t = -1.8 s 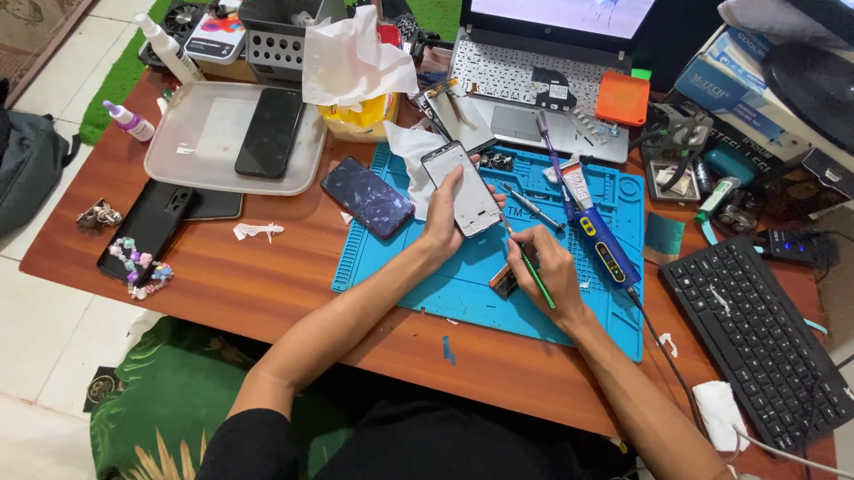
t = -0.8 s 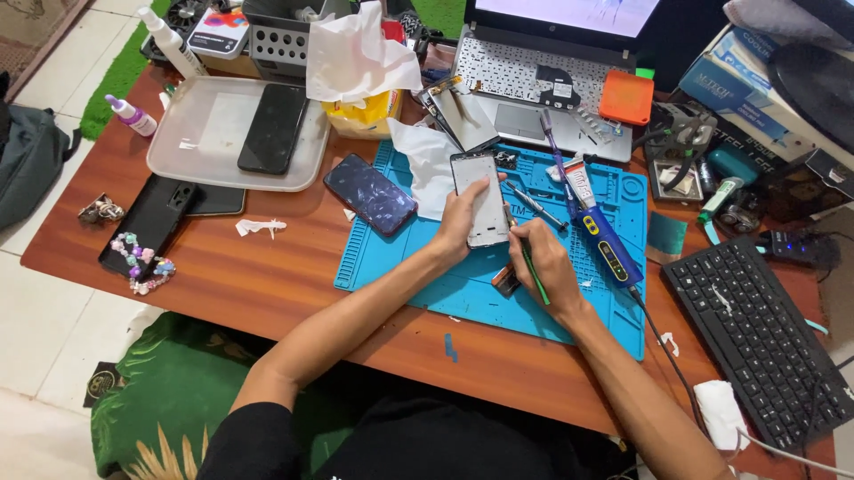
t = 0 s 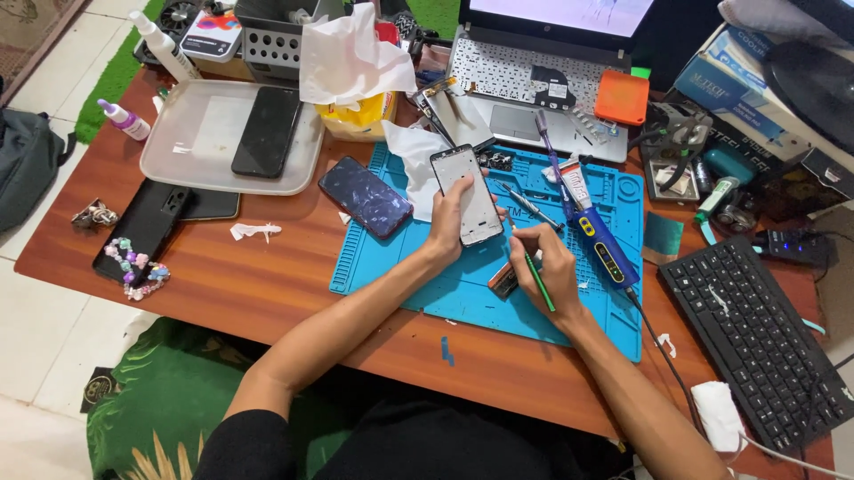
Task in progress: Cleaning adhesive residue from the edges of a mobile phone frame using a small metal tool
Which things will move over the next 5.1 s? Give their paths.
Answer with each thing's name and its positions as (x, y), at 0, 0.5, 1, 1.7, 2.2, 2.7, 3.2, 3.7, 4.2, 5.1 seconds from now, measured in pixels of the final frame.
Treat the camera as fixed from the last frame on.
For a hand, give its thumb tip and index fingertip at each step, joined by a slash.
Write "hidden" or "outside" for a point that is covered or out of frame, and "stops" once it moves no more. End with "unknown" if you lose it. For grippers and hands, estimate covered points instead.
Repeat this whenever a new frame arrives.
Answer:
left hand: (471, 177)/(487, 170) (473, 184)/(463, 187) (472, 185)/(467, 183) (468, 188)/(464, 185) (482, 189)/(476, 192) (490, 192)/(484, 195) (476, 190)/(471, 195) (485, 192)/(479, 196) (477, 191)/(471, 192) (474, 189)/(469, 191)

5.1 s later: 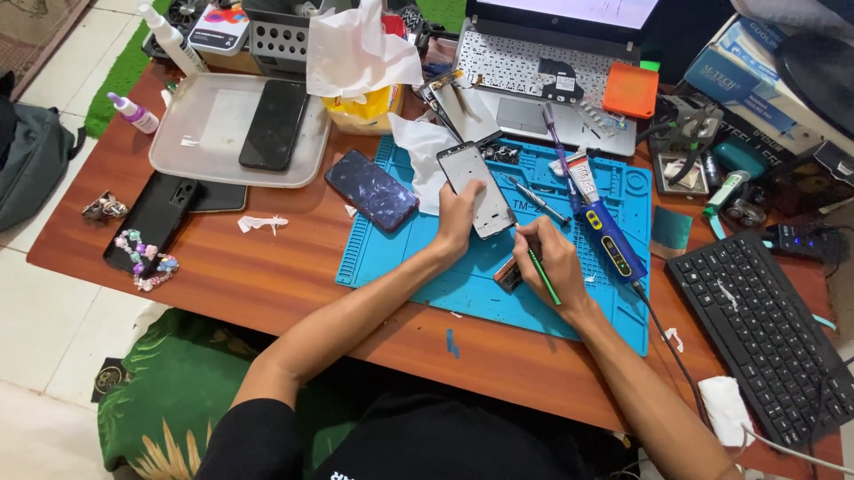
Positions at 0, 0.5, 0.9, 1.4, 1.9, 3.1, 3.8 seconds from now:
green-handled metal scraping tool: (536, 265) (534, 265) (536, 265) (537, 264) (538, 265) (534, 200) (528, 214)
left hand: (480, 183)/(475, 185) (492, 174)/(486, 176) (495, 175)/(488, 177) (496, 177)/(488, 180) (505, 183)/(496, 188) (509, 176)/(503, 175) (516, 178)/(507, 172)
right hand: (514, 234)/(516, 236) (513, 236)/(515, 235) (515, 236)/(515, 235) (516, 234)/(517, 235) (516, 232)/(515, 233) (529, 218)/(534, 215) (524, 225)/(530, 209)

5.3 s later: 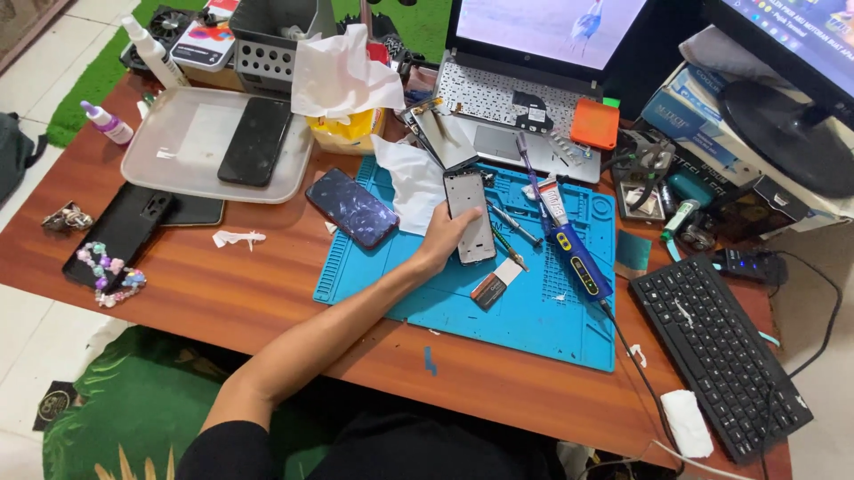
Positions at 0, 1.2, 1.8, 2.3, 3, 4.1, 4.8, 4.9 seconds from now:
silver phone frame with black edges: (470, 216) (467, 213) (451, 202) (451, 205) (450, 204) (456, 210) stops
green-handled metal scraping tool: (504, 244) (501, 254) (553, 234) (511, 290) (511, 286) (510, 282) stops
left hand: (483, 206)/(475, 197) (488, 205)/(483, 201) (469, 188)/(463, 191) (465, 193)/(467, 194) (467, 190)/(464, 192) (482, 200)/(471, 200) stops

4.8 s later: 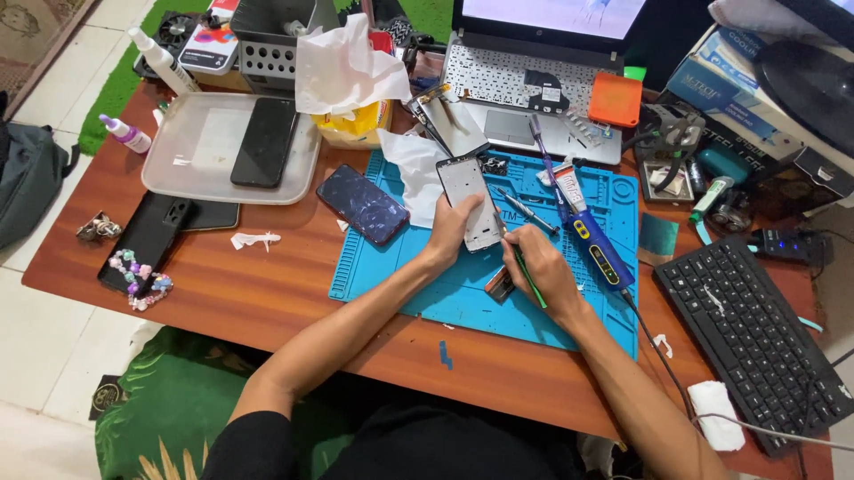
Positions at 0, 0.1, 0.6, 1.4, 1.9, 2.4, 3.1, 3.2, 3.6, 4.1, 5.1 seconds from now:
left hand: (492, 190)/(484, 190) (496, 192)/(485, 190) (494, 189)/(486, 189) (499, 189)/(498, 192) (492, 188)/(496, 189) (503, 187)/(498, 197) stops

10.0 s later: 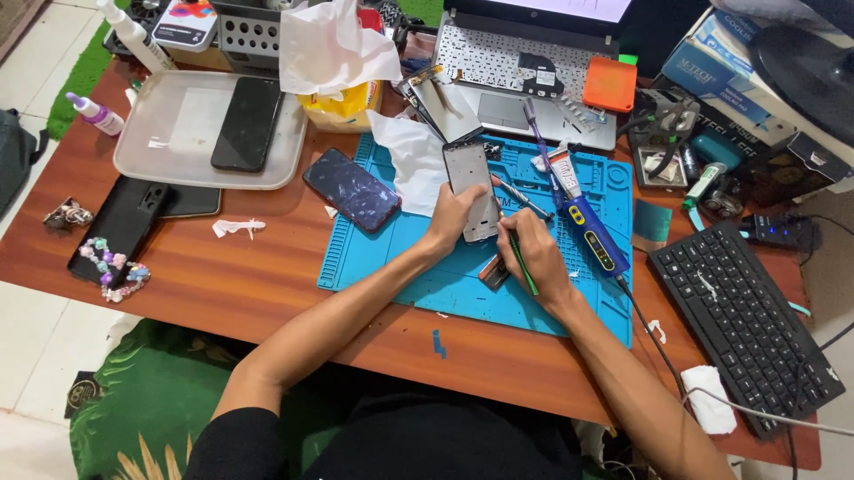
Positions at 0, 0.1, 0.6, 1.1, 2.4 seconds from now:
left hand: (506, 178)/(496, 181) (507, 181)/(498, 183) (503, 171)/(489, 176) (502, 177)/(486, 181) (489, 191)/(479, 185)

